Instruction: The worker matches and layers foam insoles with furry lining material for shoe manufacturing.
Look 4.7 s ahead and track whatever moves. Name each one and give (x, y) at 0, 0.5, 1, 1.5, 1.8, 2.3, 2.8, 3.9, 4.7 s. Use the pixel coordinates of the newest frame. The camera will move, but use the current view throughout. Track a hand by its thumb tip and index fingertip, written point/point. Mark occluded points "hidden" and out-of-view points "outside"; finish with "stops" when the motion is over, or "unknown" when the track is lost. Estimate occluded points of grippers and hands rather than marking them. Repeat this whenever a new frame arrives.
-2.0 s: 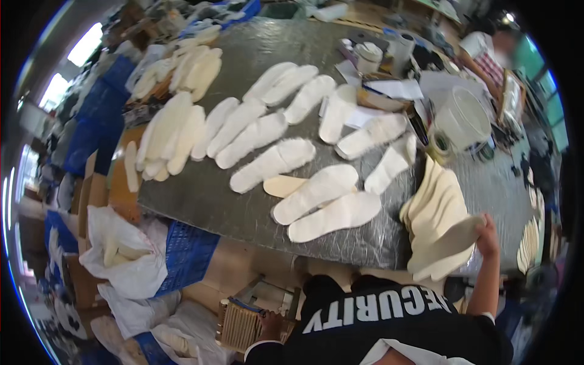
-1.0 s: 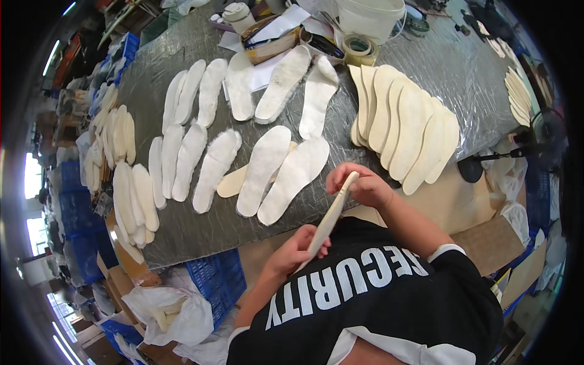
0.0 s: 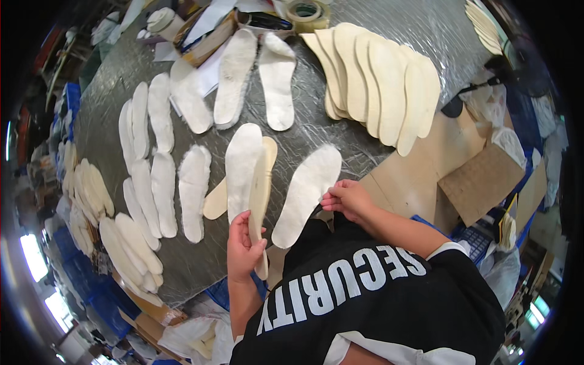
cream foam insole marked 6: (259, 203) (310, 217) (293, 204) (301, 193) (300, 192) (300, 190) (301, 190) (302, 189) (307, 196)
white furry insole lining: (306, 193) (308, 172) (324, 159) (318, 157) hidden hidden hidden hidden (292, 188)
left hand: (264, 241)/(248, 213) (305, 258)/(290, 223) (295, 237)/(277, 217) (298, 229)/(282, 209) (296, 229)/(281, 208) (293, 227)/(281, 205) (295, 225)/(281, 204) (300, 227)/(284, 202) (285, 232)/(277, 225)
right hand: (328, 190)/(330, 190) (327, 188)/(323, 190) (340, 167)/(330, 158) (338, 167)/(322, 161) (336, 167)/(320, 162) (336, 168)/(320, 163) (337, 169)/(320, 163) (335, 169)/(322, 161) (338, 205)/(305, 174)

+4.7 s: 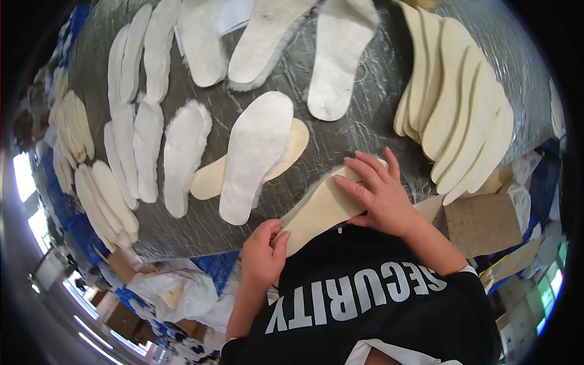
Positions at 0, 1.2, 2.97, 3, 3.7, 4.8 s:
cream foam insole marked 6: (325, 204) (330, 197) (331, 196) (332, 195) (300, 231) (288, 237)
white furry insole lining: (310, 190) (269, 222) (272, 218) (272, 218) (262, 220) (290, 258)
left hand: (285, 236)/(277, 223) (259, 235)/(263, 228) (280, 227)/(281, 228) (279, 227)/(280, 228) (275, 240)/(265, 229) (247, 245)/(240, 233)
right hand: (355, 226)/(335, 183) (307, 239)/(274, 227) (310, 226)/(274, 202) (310, 226)/(274, 202) (270, 212)/(278, 208) (266, 231)/(269, 233)

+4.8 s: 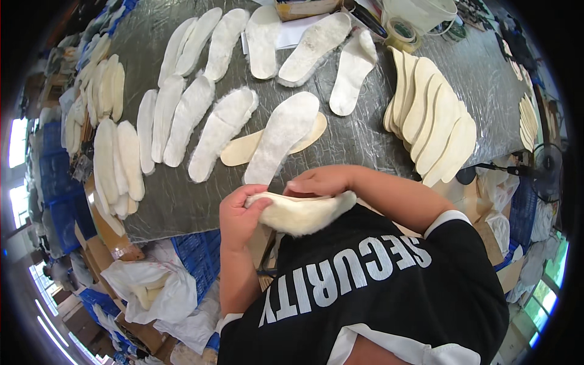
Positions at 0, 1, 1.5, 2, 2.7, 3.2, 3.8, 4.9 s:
cream foam insole marked 6: (303, 198) (288, 210) (292, 206) (306, 209) (310, 201) (327, 172) (323, 174) (323, 202)
white furry insole lining: (303, 216) (295, 221) (300, 217) (305, 218) (310, 212) hidden hidden (322, 194)
left hand: (268, 200)/(264, 188) (277, 219)/(272, 213) (291, 219)/(280, 204) (296, 225)/(284, 215) (294, 219)/(285, 211) (308, 209)/(305, 192) (328, 206)/(315, 173) (321, 215)/(312, 210)
right hand: (286, 189)/(284, 200) (306, 221)/(301, 211) (311, 216)/(307, 206) (324, 218)/(320, 202) (327, 202)/(338, 199) (345, 198)/(342, 182) (320, 176)/(318, 147) (335, 197)/(336, 195)

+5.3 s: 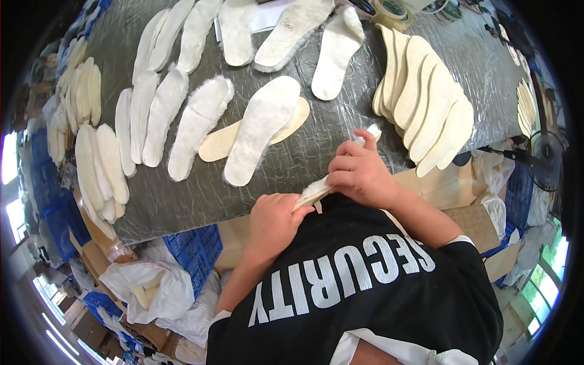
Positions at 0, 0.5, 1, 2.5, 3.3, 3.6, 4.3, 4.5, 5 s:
cream foam insole marked 6: (318, 194) (352, 160) (313, 209) (243, 141) hidden hidden hidden hidden (345, 136)
white furry insole lining: (317, 187) (361, 159) (313, 201) (238, 158) (226, 132) (89, 185) (216, 156) (245, 163) (327, 130)
left hand: (308, 209)/(297, 204) (307, 222)/(299, 214) (295, 221)/(284, 219) (237, 168)/(239, 144) (220, 184)/(218, 166) (97, 201)/(92, 188) (206, 186)/(204, 164) (225, 189)/(216, 161) (278, 172)/(278, 159)
right hand: (334, 192)/(335, 187) (316, 215)/(320, 210) (328, 208)/(334, 200) (278, 198)/(276, 191) (273, 139)/(259, 135) (277, 156)/(269, 153) (223, 183)/(214, 172) (254, 178)/(241, 164) (338, 147)/(306, 116)

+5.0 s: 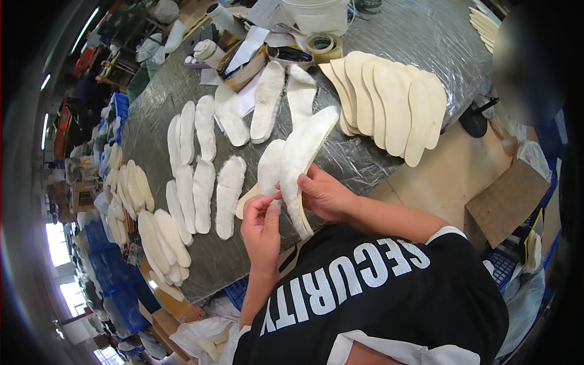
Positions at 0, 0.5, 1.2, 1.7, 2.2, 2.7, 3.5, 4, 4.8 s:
cream foam insole marked 6: (308, 164) (319, 165) (317, 173) (313, 187) hidden hidden (303, 173) (302, 172) (292, 193)
white furry insole lining: (296, 166) (307, 162) (305, 168) (301, 174) (310, 172) (308, 173) (321, 167) (321, 166) (330, 164)
left hand: (275, 205)/(274, 198) (301, 197)/(298, 199) (299, 199)/(299, 202) (302, 206)/(301, 212) (331, 209)/(317, 204) (305, 200)/(302, 189) (293, 195)/(288, 191) (292, 197)/(290, 191) (286, 205)/(288, 203)
right hand: (299, 173)/(282, 163) (298, 192)/(289, 160) (307, 204)/(284, 181) (311, 210)/(288, 195) (314, 193)/(288, 175) (309, 197)/(292, 181) (314, 190)/(306, 170) (310, 192)/(308, 170) (310, 199)/(310, 175)

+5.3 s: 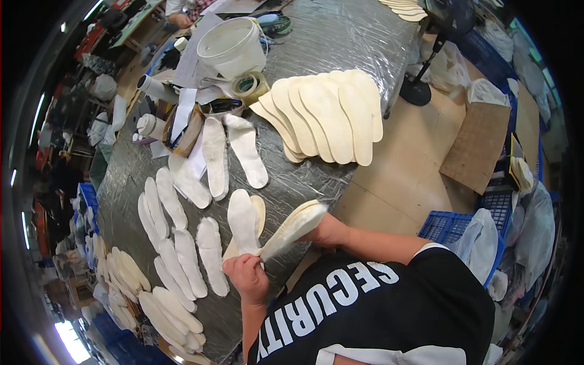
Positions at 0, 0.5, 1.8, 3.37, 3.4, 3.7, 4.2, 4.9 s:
cream foam insole marked 6: (287, 224) (286, 231) (287, 232) (293, 211) (292, 212) (294, 215) (283, 209) (269, 201)
white furry insole lining: (296, 231) (288, 242) (304, 257) (312, 263) (310, 263) (293, 244) (283, 209) (271, 219)
left hand: (255, 262)/(257, 261) (257, 260)/(255, 257) (290, 254)/(287, 243) (326, 321)/(331, 318) (323, 319)/(327, 317) (258, 254)/(257, 250) (242, 197)/(242, 195) (225, 213)/(223, 209)
right hand: (294, 240)/(285, 219) (292, 243)/(277, 232) (292, 225)/(290, 240) (272, 172)/(273, 171) (272, 174)/(272, 172) (262, 187)/(260, 184) (283, 148)/(281, 167) (302, 233)/(307, 217)

